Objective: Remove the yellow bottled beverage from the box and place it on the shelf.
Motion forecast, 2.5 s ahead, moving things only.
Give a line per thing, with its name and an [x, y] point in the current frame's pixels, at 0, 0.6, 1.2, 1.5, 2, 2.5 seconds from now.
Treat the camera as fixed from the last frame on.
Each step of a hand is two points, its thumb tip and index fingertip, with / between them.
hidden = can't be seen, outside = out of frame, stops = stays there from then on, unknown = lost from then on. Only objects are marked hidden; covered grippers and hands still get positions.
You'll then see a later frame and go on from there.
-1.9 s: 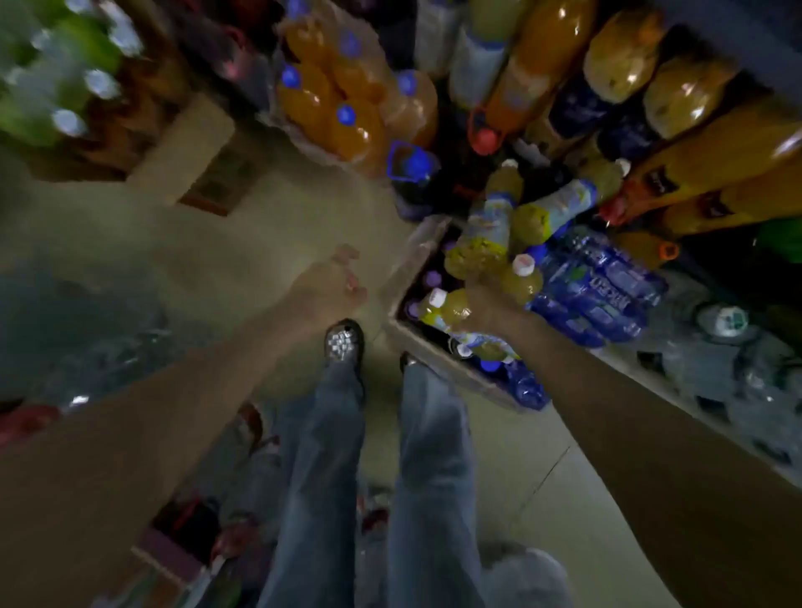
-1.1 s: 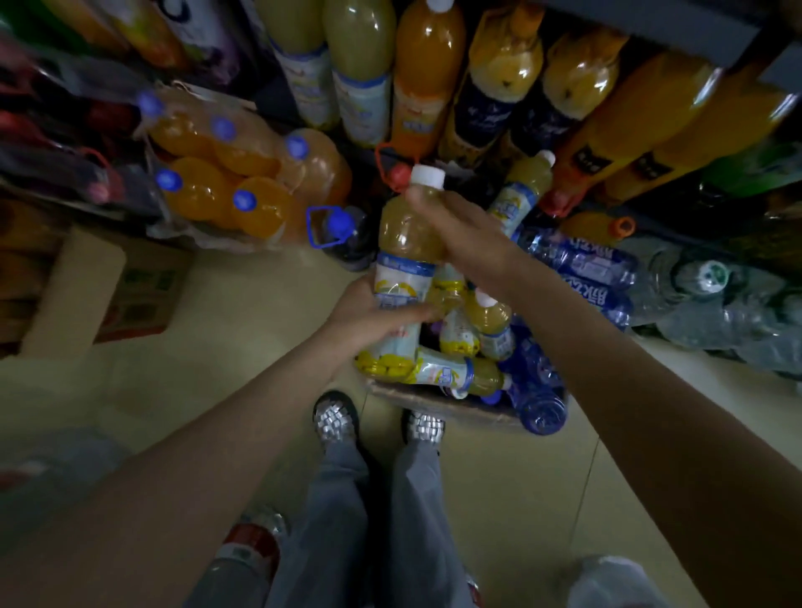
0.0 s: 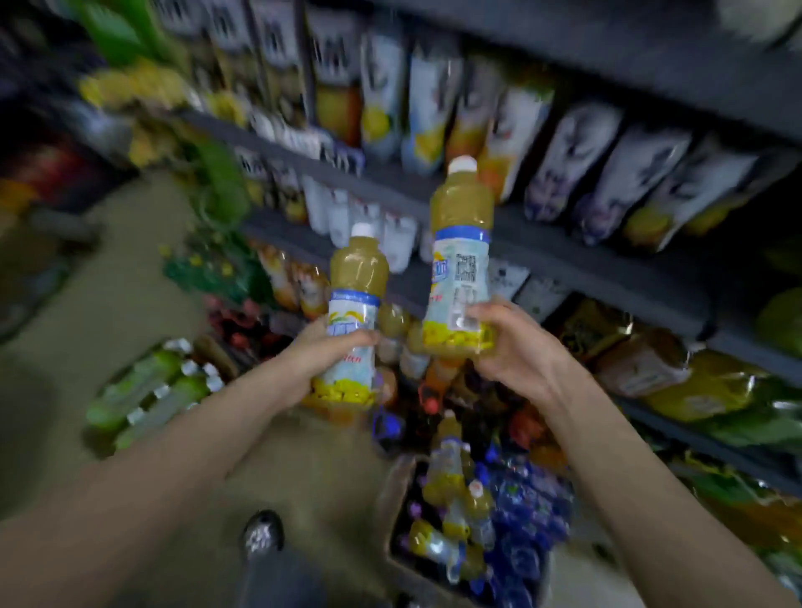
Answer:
yellow drink bottle with white cap: [352, 316] outside outside outside outside outside
yellow drink bottle with white cap: [459, 257] outside outside outside outside outside
left hand: [390, 342]/[377, 336] outside outside outside outside outside
right hand: [457, 312]/[443, 291] outside outside outside outside outside

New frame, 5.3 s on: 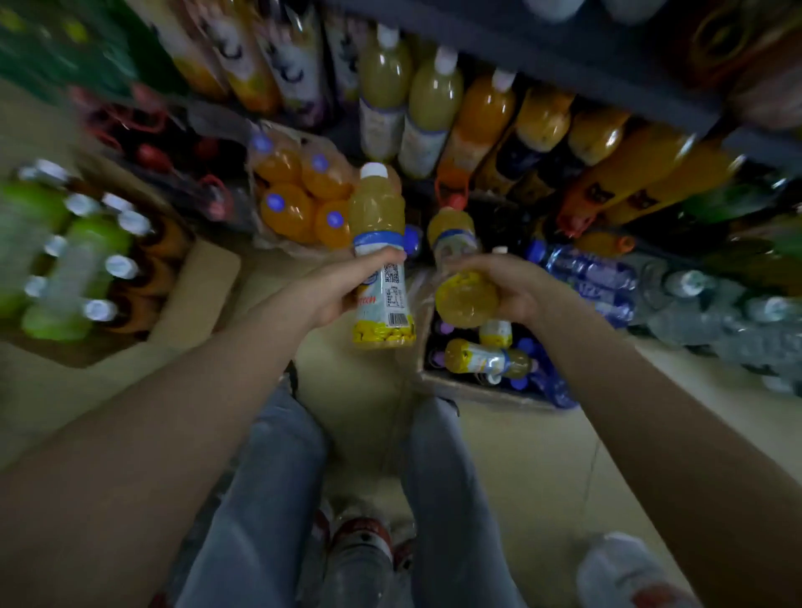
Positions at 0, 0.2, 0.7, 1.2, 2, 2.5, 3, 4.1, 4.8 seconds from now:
yellow drink bottle with white cap: [380, 257] [201, 16] hidden hidden hidden hidden hidden hidden hidden
yellow drink bottle with white cap: [460, 266] outside hidden hidden hidden hidden hidden hidden hidden
yellow drink bottle with white cap: [496, 326] [496, 326] [496, 326] [496, 326] [496, 326] [496, 326] [496, 326] [501, 288] [445, 325]
left hand: [407, 258]/[400, 255] [286, 64]/[282, 71] unknown
right hand: [443, 268]/[442, 272] [394, 25]/outside unknown

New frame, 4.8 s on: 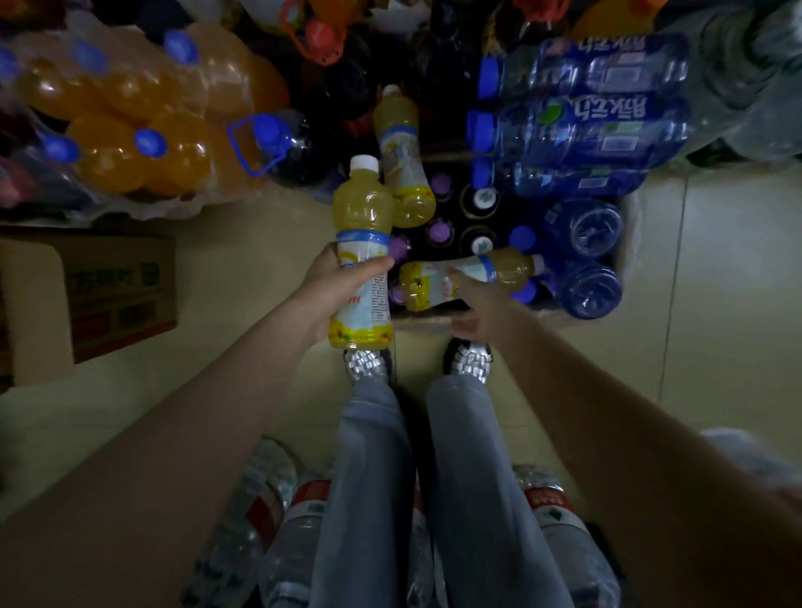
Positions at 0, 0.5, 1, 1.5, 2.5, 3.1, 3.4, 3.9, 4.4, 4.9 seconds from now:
yellow drink bottle with white cap: [362, 255] [224, 174] hidden hidden hidden hidden hidden hidden hidden hidden
yellow drink bottle with white cap: [466, 278] [420, 218] hidden hidden hidden hidden hidden hidden hidden hidden
yellow drink bottle with white cap: [402, 157] [402, 157] [402, 157] [402, 157] [402, 157] [402, 157] [402, 157] [402, 157] [394, 141] outside
left hand: [393, 258]/[378, 248] [294, 180]/[278, 174] unknown
right hand: [443, 268]/[450, 288] [384, 183]/[370, 206] unknown

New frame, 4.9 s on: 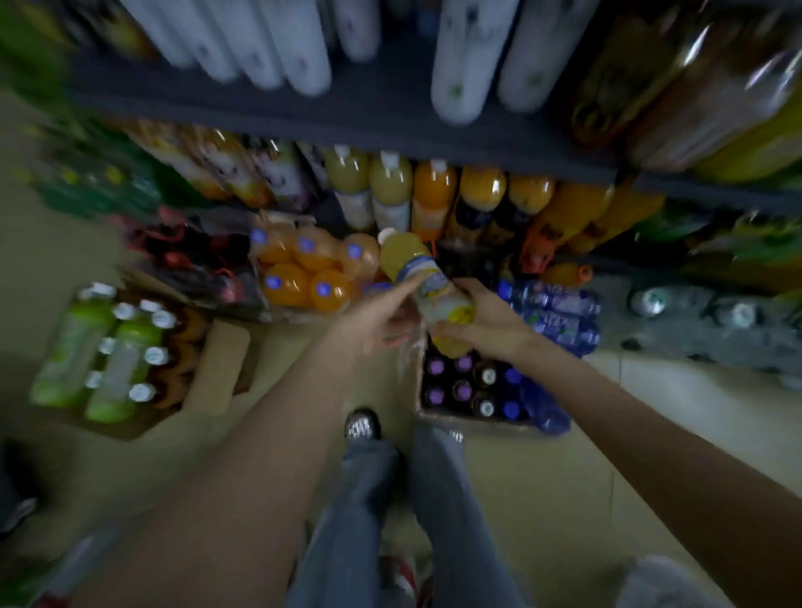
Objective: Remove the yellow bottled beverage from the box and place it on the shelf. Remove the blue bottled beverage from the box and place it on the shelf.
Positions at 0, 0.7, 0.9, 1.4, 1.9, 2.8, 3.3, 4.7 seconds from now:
blue drink bottle with blue cap: [551, 325] [551, 325] [551, 325] [551, 325] [551, 325] [551, 325] [544, 321] [485, 354]

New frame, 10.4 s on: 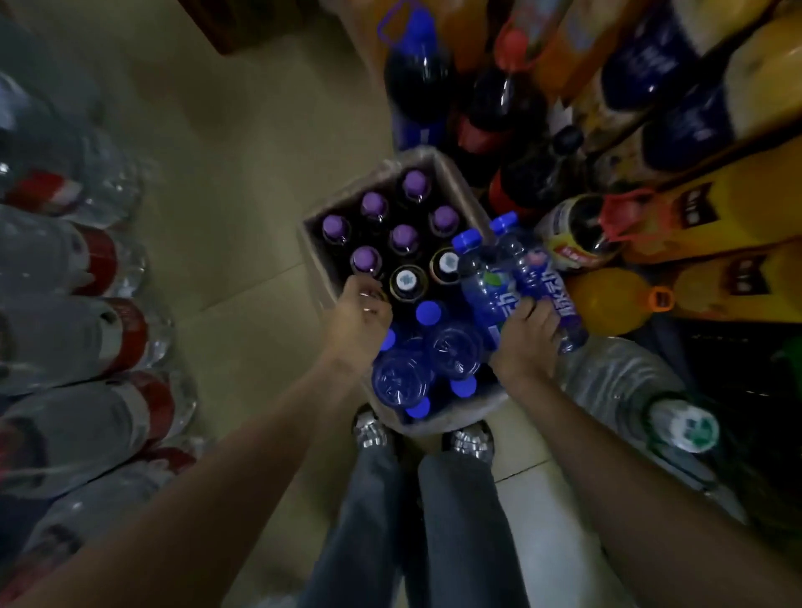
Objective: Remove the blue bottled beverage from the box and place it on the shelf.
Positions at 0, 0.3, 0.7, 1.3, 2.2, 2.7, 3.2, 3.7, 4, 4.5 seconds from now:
blue drink bottle with blue cap: [490, 288] [515, 302] [429, 318] [413, 371] hidden hidden hidden hidden hidden hidden
blue drink bottle with blue cap: [539, 278] [539, 278] [536, 281] [564, 318] hidden hidden hidden hidden hidden hidden
left hand: [381, 309]/[378, 291] [485, 314]/[454, 295] [434, 285]/[426, 296] [423, 297]/[408, 302] unknown
right hand: [488, 352]/[523, 303] [506, 371]/[543, 318] [531, 281]/[574, 253] [536, 352]/[551, 309] unknown

